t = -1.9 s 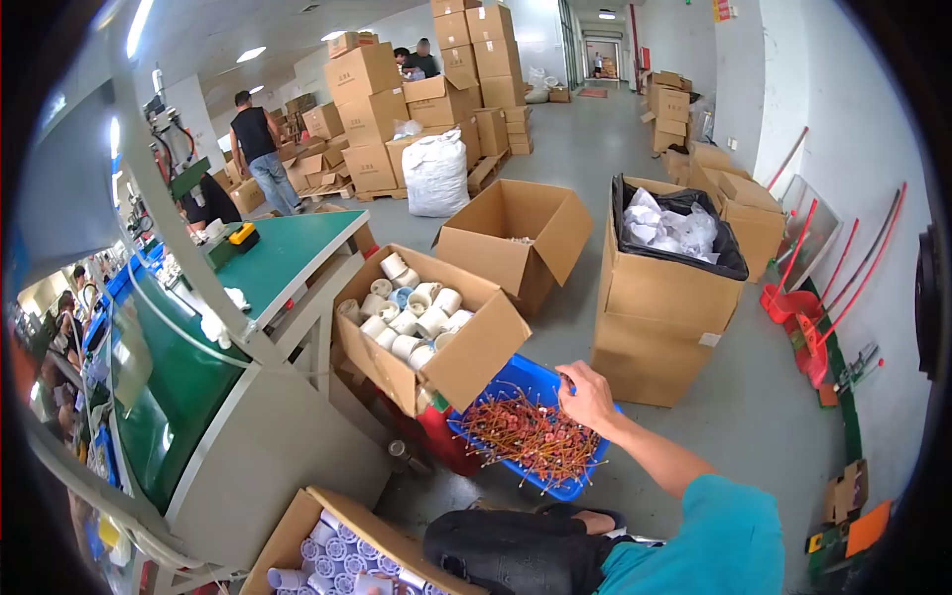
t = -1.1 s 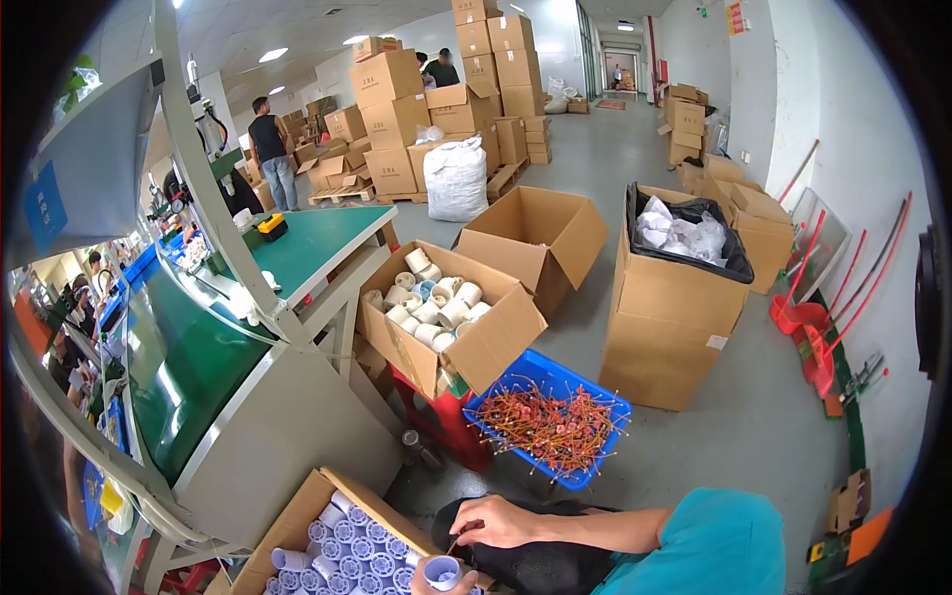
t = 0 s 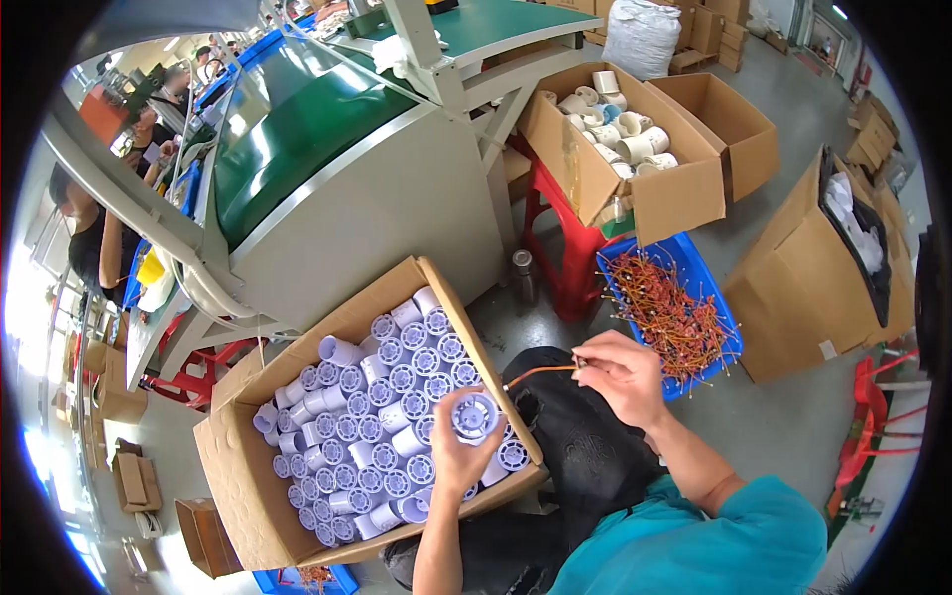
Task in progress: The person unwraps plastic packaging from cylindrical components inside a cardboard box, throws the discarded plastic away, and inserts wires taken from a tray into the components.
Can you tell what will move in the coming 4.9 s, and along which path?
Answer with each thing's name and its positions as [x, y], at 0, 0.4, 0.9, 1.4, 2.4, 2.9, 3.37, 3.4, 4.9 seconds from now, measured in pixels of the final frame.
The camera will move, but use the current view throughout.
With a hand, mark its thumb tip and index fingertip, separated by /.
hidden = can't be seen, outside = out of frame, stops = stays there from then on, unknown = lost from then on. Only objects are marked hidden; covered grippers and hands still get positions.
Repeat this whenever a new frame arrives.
lavender cylindrical socket: [474, 416] [494, 426] [495, 426] [503, 431] [497, 432] [496, 437] [497, 440] [497, 441] [208, 190]
orange wire with terminal: [544, 369] [532, 413] [516, 424] hidden hidden hidden hidden hidden hidden
left hand: [503, 420]/[471, 392] [515, 427]/[488, 399] [517, 433]/[492, 402] [519, 429]/[501, 400] [514, 431]/[490, 403] [503, 435]/[488, 405] [523, 438]/[495, 412] [522, 437]/[495, 411] [217, 180]/[185, 180]
right hand: [578, 378]/[572, 360] [556, 417]/[550, 402] [550, 434]/[536, 424] [509, 437]/[506, 422] [504, 441]/[501, 432] [499, 442]/[494, 436] [504, 443]/[498, 437] [505, 443]/[499, 436] [511, 283]/[515, 266]

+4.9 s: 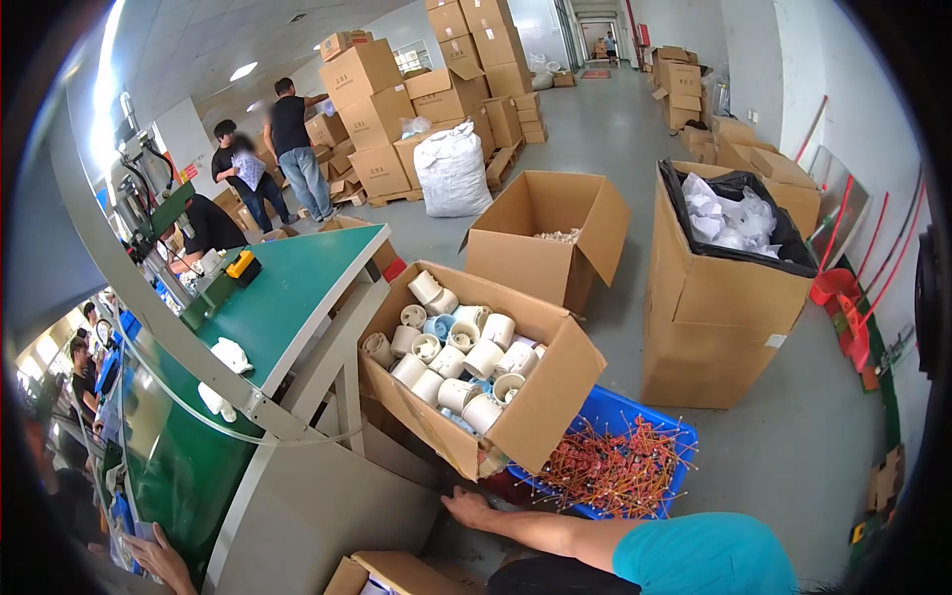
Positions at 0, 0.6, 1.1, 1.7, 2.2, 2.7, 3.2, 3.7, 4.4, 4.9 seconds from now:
lavender cylindrical socket: [144, 535] [127, 525] stops
left hand: [147, 526]/[121, 528] outside outside outside outside unknown
right hand: [450, 510]/[444, 494] outside unknown

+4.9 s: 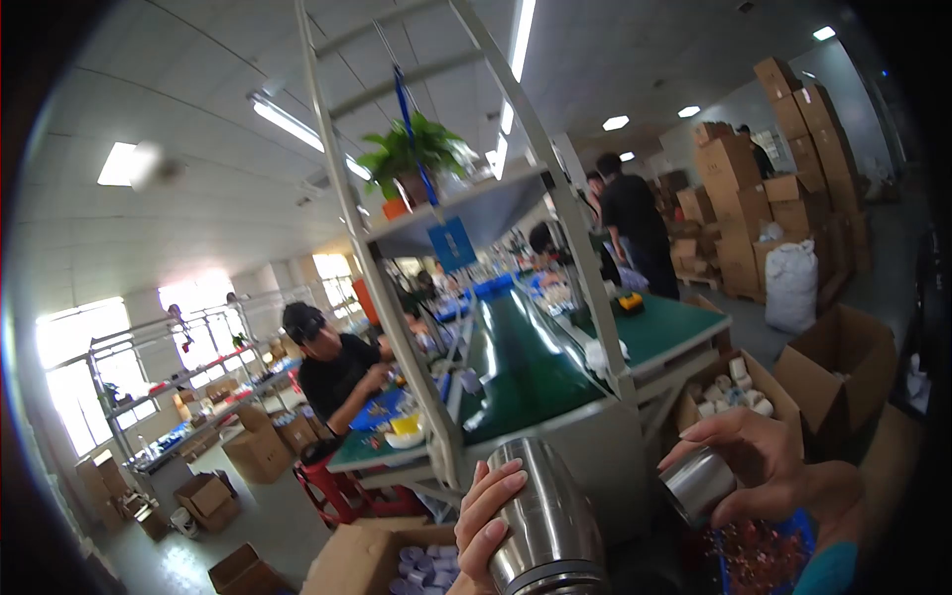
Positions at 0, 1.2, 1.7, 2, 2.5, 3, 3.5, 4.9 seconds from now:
steel thermos bottle: [540, 518] outside hidden hidden hidden hidden hidden outside
steel thermos lid: [699, 485] [633, 567] [636, 565] [637, 564] [640, 561] [642, 570] hidden [645, 563]
left hand: [549, 517]/[507, 504] outside/[615, 580] outside/[615, 581] outside/[616, 583] outside/[616, 585] outside/[617, 590] outside/[616, 594] outside/[624, 578]
right hand: [703, 524]/[688, 428] [641, 580]/[640, 560] outside outside outside/[637, 582] outside outside [628, 587]/[635, 572]

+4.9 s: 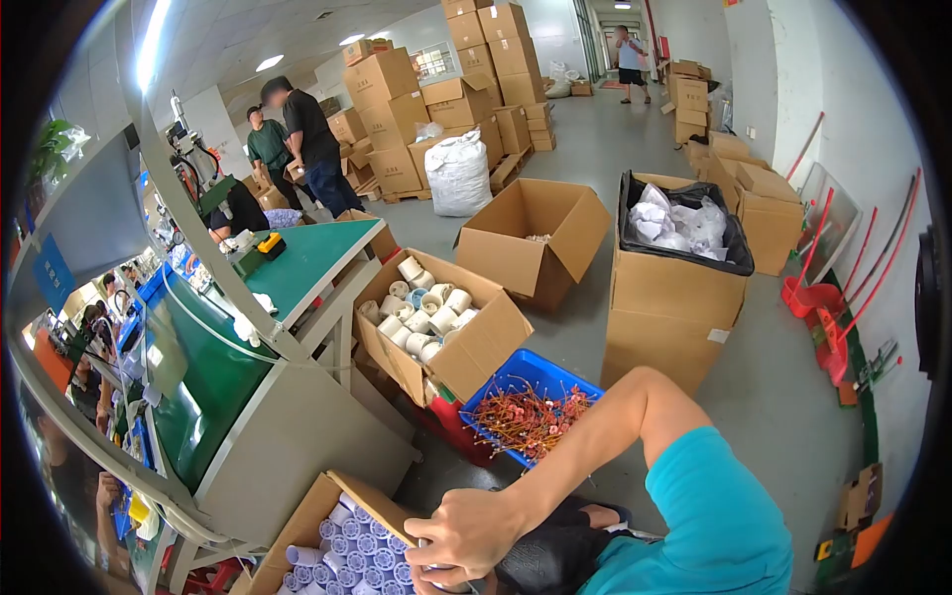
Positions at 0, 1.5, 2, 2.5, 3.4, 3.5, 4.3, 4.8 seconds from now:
steel thermos bottle: [454, 580] [438, 464] [433, 468] stops
steel thermos lid: [428, 547] [410, 459] stops
left hand: [484, 567]/[425, 559] [295, 544]/[258, 529] unknown
right hand: [437, 580]/[427, 562] [410, 470]/[405, 459] unknown

